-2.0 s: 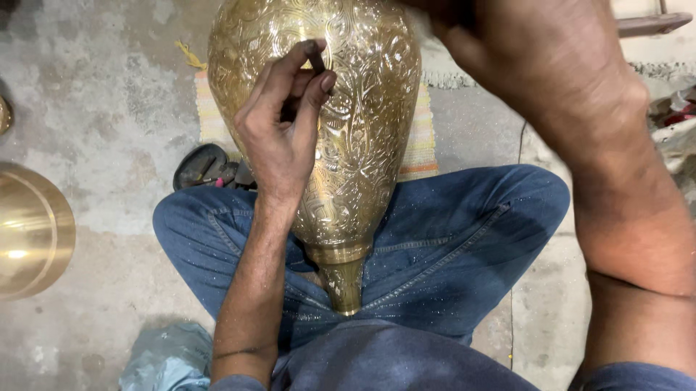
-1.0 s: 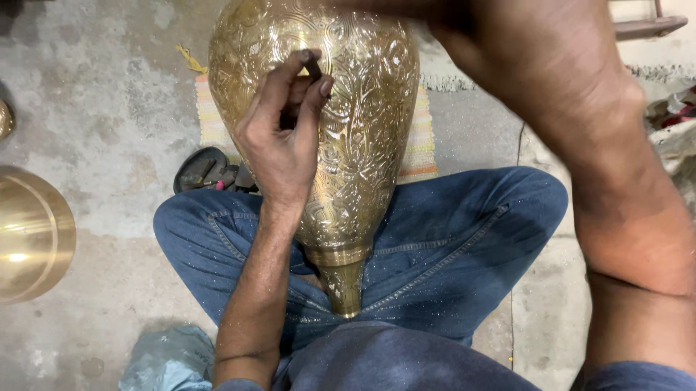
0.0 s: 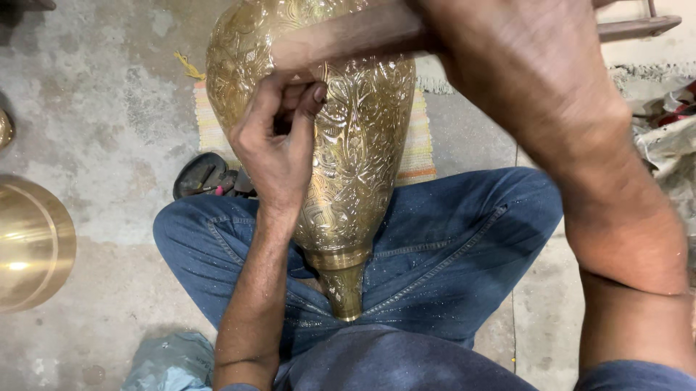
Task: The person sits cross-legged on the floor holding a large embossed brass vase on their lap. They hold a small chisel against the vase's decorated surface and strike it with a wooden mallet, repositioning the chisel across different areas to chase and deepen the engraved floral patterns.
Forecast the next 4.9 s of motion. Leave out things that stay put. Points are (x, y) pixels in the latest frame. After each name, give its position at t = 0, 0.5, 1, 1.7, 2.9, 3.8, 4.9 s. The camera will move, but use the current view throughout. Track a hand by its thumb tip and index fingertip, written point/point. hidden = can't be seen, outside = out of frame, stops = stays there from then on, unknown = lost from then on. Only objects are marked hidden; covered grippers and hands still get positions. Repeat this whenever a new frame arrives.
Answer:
small metal chisel: (261, 97) (236, 111) (234, 137) (211, 140) (337, 28) (336, 23) (342, 28)
wooden mallet: (408, 27) (430, 37) (422, 32) (426, 43) hidden outside outside
left hand: (313, 91)/(298, 68) (251, 113)/(230, 97) (243, 139)/(224, 128) (214, 132)/(214, 126) (344, 53)/(334, 19) (341, 49)/(330, 13) (345, 53)/(337, 22)
right hand: (441, 29)/(439, 5) (427, 35)/outside (428, 41)/outside (399, 20)/(407, 57) unknown

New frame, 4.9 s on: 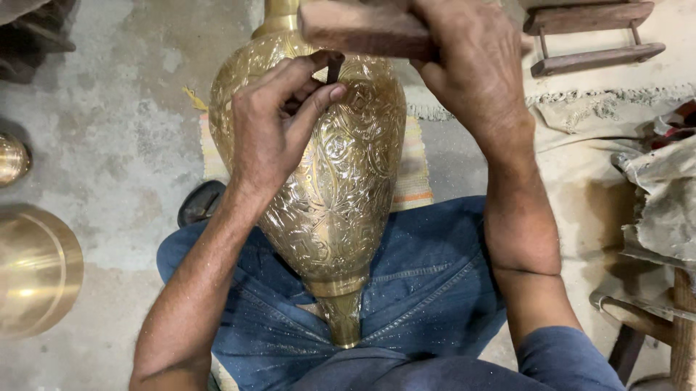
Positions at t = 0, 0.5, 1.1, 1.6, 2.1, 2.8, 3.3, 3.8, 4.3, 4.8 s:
small metal chisel: (334, 68) (354, 75) (355, 75) (355, 74) (355, 67) (356, 66) (360, 63) (364, 66) (263, 40) (182, 169)
wooden mallet: (408, 35) (386, 65) (421, 67) (423, 61) (435, 46) (428, 61) (436, 45) (462, 38) (431, 36) (434, 74)
left hand: (337, 91)/(329, 64) (350, 100)/(348, 63) (352, 96)/(353, 61) (353, 98)/(351, 65) (354, 90)/(355, 56) (353, 89)/(354, 54) (356, 89)/(360, 49) (359, 94)/(363, 57) (275, 63)/(262, 30) (184, 156)/(178, 144)
right hand: (426, 39)/(421, 11) (403, 76)/(394, 40) (429, 71)/(432, 52) (432, 73)/(440, 50) (444, 64)/(462, 37) (444, 65)/(446, 48) (444, 64)/(454, 42) (431, 69)/(449, 48) (437, 70)/(451, 41) (397, 79)/(422, 33)

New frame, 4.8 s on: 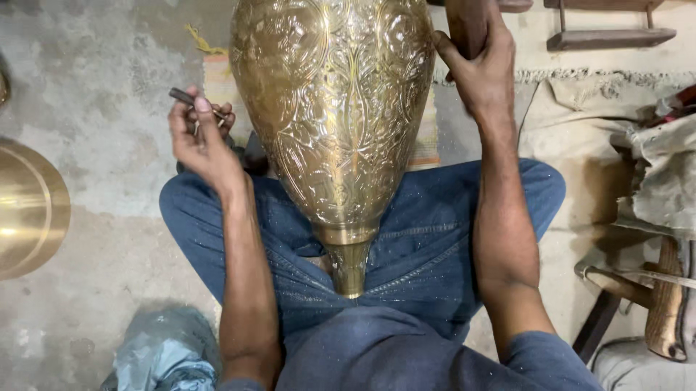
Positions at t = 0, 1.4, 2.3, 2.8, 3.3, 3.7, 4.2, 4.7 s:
small metal chisel: (194, 102) hidden (227, 102) (329, 111) stops
wooden mallet: (465, 24) (452, 51) (455, 49) (413, 64) (422, 40) (428, 20) (424, 34) (412, 39)
left hand: (198, 87)/(190, 74) (250, 81)/(254, 79) (230, 81)/(237, 84) (340, 122)/(324, 99) (338, 118)/(322, 99) stops
right hand: (428, 26)/outside (428, 2)/(422, 5) (435, 9)/(432, 19) (412, 64)/(415, 35) unknown

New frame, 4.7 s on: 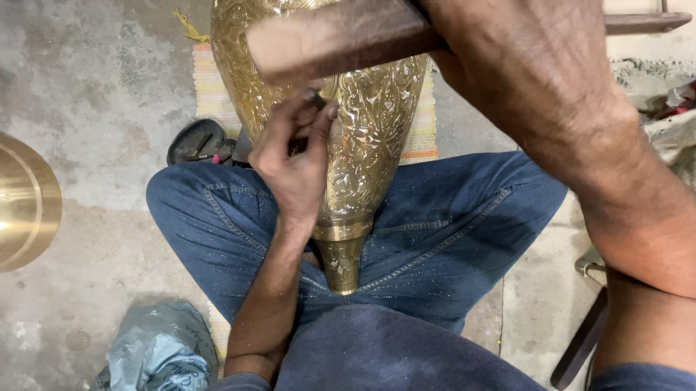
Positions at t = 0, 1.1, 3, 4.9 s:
wooden mallet: (402, 26) (408, 47) (398, 25) (406, 34)
right hand: (452, 14)/outside (442, 18)/(437, 6) (431, 21)/(417, 4) (420, 38)/(438, 15)

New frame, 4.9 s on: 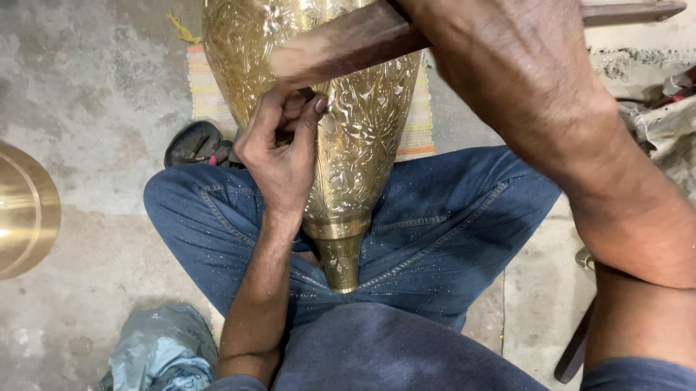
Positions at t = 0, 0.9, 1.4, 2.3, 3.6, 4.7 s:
small metal chisel: (308, 93) (306, 92) (305, 89) (308, 92) (301, 88) (293, 91)
wooden mallet: (397, 28) (396, 27) (393, 14) (400, 31) (416, 10) (376, 26)
right hand: (410, 32)/(428, 9) (414, 36)/(431, 12) (422, 23)/(429, 4) (410, 31)/(431, 12) (405, 33)/(424, 8) (393, 44)/(385, 2)

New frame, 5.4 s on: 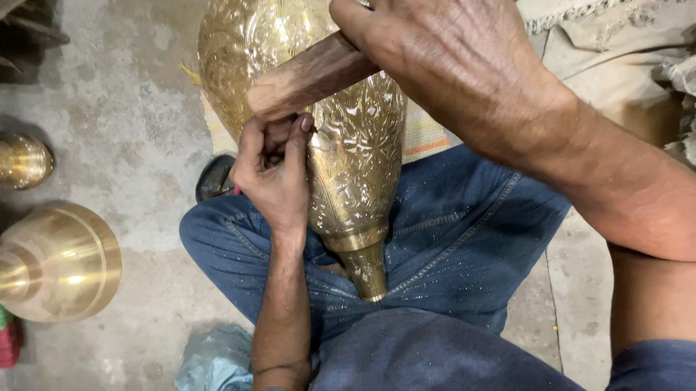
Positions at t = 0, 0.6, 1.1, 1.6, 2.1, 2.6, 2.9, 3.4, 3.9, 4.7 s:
small metal chisel: (289, 113) (287, 111) (286, 111) (286, 113) (170, 145) hidden hidden hidden (284, 148) (332, 158)
wooden mallet: (353, 56) (336, 30) (337, 38) (389, 47) (421, 54) (433, 26) (429, 36) (426, 32) (411, 87) (402, 102)
left hand: (302, 121)/(286, 113) (303, 122)/(283, 108) (301, 120)/(279, 106) (299, 124)/(277, 111) (180, 136)/(162, 129) (229, 90)/(233, 82) (218, 88)/(227, 79) (219, 80)/(223, 79) (294, 147)/(278, 146) (341, 166)/(335, 149)
right hand: (368, 34)/(364, 20) (370, 37)/(354, 15) (368, 44)/(352, 3) unknown

